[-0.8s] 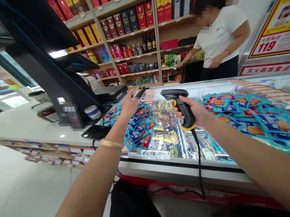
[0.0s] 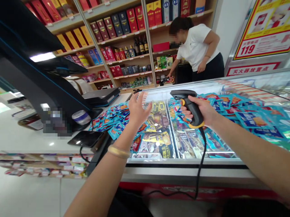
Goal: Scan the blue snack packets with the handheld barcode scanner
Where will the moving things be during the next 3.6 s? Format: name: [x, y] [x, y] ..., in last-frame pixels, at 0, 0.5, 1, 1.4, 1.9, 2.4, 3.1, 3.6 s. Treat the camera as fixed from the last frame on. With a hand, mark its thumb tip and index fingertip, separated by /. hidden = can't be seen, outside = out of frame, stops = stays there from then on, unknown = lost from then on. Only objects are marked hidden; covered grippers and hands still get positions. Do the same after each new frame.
black and yellow barcode scanner: [190, 107] [208, 108] [208, 109] [205, 111] [204, 111] [204, 111] [157, 118] [170, 114]
blue snack packet: hidden [180, 114] [175, 116] [171, 111] [171, 106] [170, 106] [123, 113] [122, 112]
left hand: [150, 104]/[144, 93] [195, 124]/[185, 108] [179, 122]/[174, 114] [172, 113]/[172, 112] [168, 106]/[169, 107] [166, 106]/[169, 102] [133, 119]/[128, 109] [133, 115]/[126, 106]
right hand: [186, 98]/[184, 103] [204, 99]/[201, 103] [204, 100]/[201, 105] [201, 102]/[197, 105] [199, 103]/[196, 107] [199, 103]/[197, 108] [151, 109]/[150, 115] [165, 105]/[163, 110]

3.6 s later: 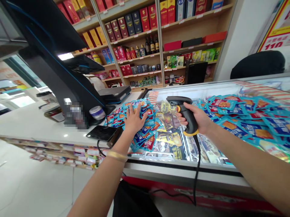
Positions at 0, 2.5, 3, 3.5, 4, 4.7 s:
black and yellow barcode scanner: [186, 113] [228, 113] [178, 118] [198, 112] [238, 110] [237, 108]
blue snack packet: hidden [186, 103] [135, 115] hidden hidden hidden
left hand: [146, 113]/[139, 104] [182, 107]/[183, 106] [148, 120]/[140, 109] [149, 113]/[139, 103] [221, 143]/[221, 124] [215, 132]/[218, 132]
right hand: [181, 104]/[179, 109] [222, 104]/[220, 109] [172, 108]/[171, 114] [193, 103]/[191, 108] [232, 98]/[228, 103] [232, 97]/[227, 103]

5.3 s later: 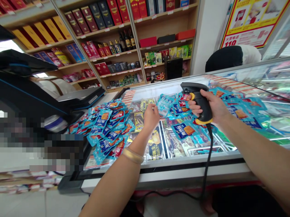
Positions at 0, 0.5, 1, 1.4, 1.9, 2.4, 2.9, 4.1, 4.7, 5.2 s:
black and yellow barcode scanner: [201, 101] [191, 112] [188, 111] [158, 114] [158, 114] [202, 106] [202, 106] [176, 113] [172, 116] [207, 102]
blue snack packet: [163, 107] [156, 102] [130, 106] [109, 109] [108, 109] hidden hidden hidden hidden hidden
blue snack packet: [184, 130] [184, 130] [184, 130] [185, 129] [186, 129] [187, 129] [160, 108] [133, 108] [136, 110] hidden
left hand: [157, 107]/[158, 107] [148, 104]/[151, 101] unknown
right hand: [197, 90]/[192, 97] [184, 104]/[182, 110] [183, 103]/[180, 107] [152, 105]/[151, 110] [152, 105]/[151, 110] [196, 97]/[193, 101] [197, 96]/[193, 101] [169, 105]/[167, 111] [166, 107]/[165, 113] [202, 91]/[199, 96]

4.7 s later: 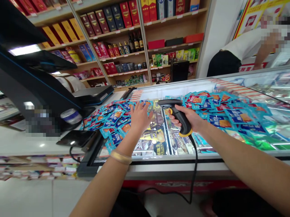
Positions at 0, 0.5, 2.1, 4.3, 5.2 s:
black and yellow barcode scanner: [179, 115] [213, 104] [202, 110] [207, 110] [202, 108]
blue snack packet: hidden [183, 112] [166, 101] hidden hidden
blue snack packet: hidden hidden hidden [173, 107] [166, 98]
left hand: [151, 111]/[149, 104] [190, 116]/[185, 102] [166, 102]/[166, 96] [171, 105]/[172, 106] [167, 98]/[168, 95]
right hand: [174, 106]/[172, 112] [208, 94]/[205, 98] [197, 100]/[195, 105] [203, 101]/[199, 106] [198, 99]/[196, 104]

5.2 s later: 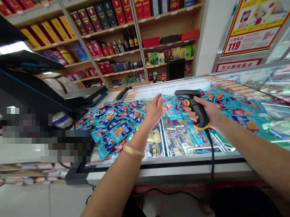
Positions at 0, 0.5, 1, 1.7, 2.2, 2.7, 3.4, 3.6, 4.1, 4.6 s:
black and yellow barcode scanner: [196, 107] [164, 118] [196, 101] [222, 100] [207, 110] [207, 111] [159, 115] [163, 115] [210, 99] [211, 101]
blue snack packet: [160, 98] [127, 113] hidden hidden hidden hidden hidden hidden hidden hidden
blue snack packet: hidden hidden hidden [184, 108] [171, 106] [172, 106] [122, 110] [124, 110] hidden hidden
left hand: [161, 98]/[162, 95] [134, 116]/[132, 110] [164, 107]/[161, 96] [182, 114]/[183, 101] [163, 100]/[173, 104] [165, 99]/[175, 105] [130, 112]/[132, 109] [131, 110]/[131, 104] [190, 113]/[187, 102] [185, 113]/[183, 103]
right hand: [192, 98]/[190, 103] [158, 109]/[157, 115] [191, 90]/[188, 96] [220, 88]/[214, 95] [203, 101]/[199, 106] [202, 102]/[198, 107] [155, 106]/[152, 112] [158, 106]/[155, 111] [207, 88]/[203, 92] [207, 89]/[204, 97]

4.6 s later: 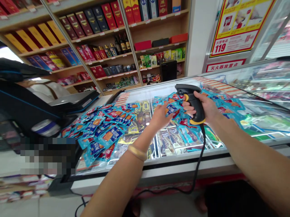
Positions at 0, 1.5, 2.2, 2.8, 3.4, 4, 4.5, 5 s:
black and yellow barcode scanner: [194, 102] [172, 112] [163, 112] [193, 107] [191, 111] [191, 110] [182, 110] [141, 119]
blue snack packet: [172, 110] [134, 97] [120, 112] hidden hidden hidden hidden hidden
blue snack packet: hidden hidden hidden [174, 112] [153, 103] [160, 103] [142, 97] [102, 119]
left hand: [173, 114]/[171, 105] [133, 101]/[133, 96] [128, 111]/[125, 102] [178, 118]/[174, 106] [149, 106]/[155, 102] [154, 105]/[160, 105] [138, 102]/[143, 96] [108, 119]/[107, 113]
right hand: [190, 91]/[188, 98] [167, 103]/[165, 109] [159, 104]/[156, 110] [189, 97]/[186, 101] [186, 103]/[183, 107] [186, 101]/[184, 106] [177, 101]/[175, 106] [137, 109]/[133, 116]

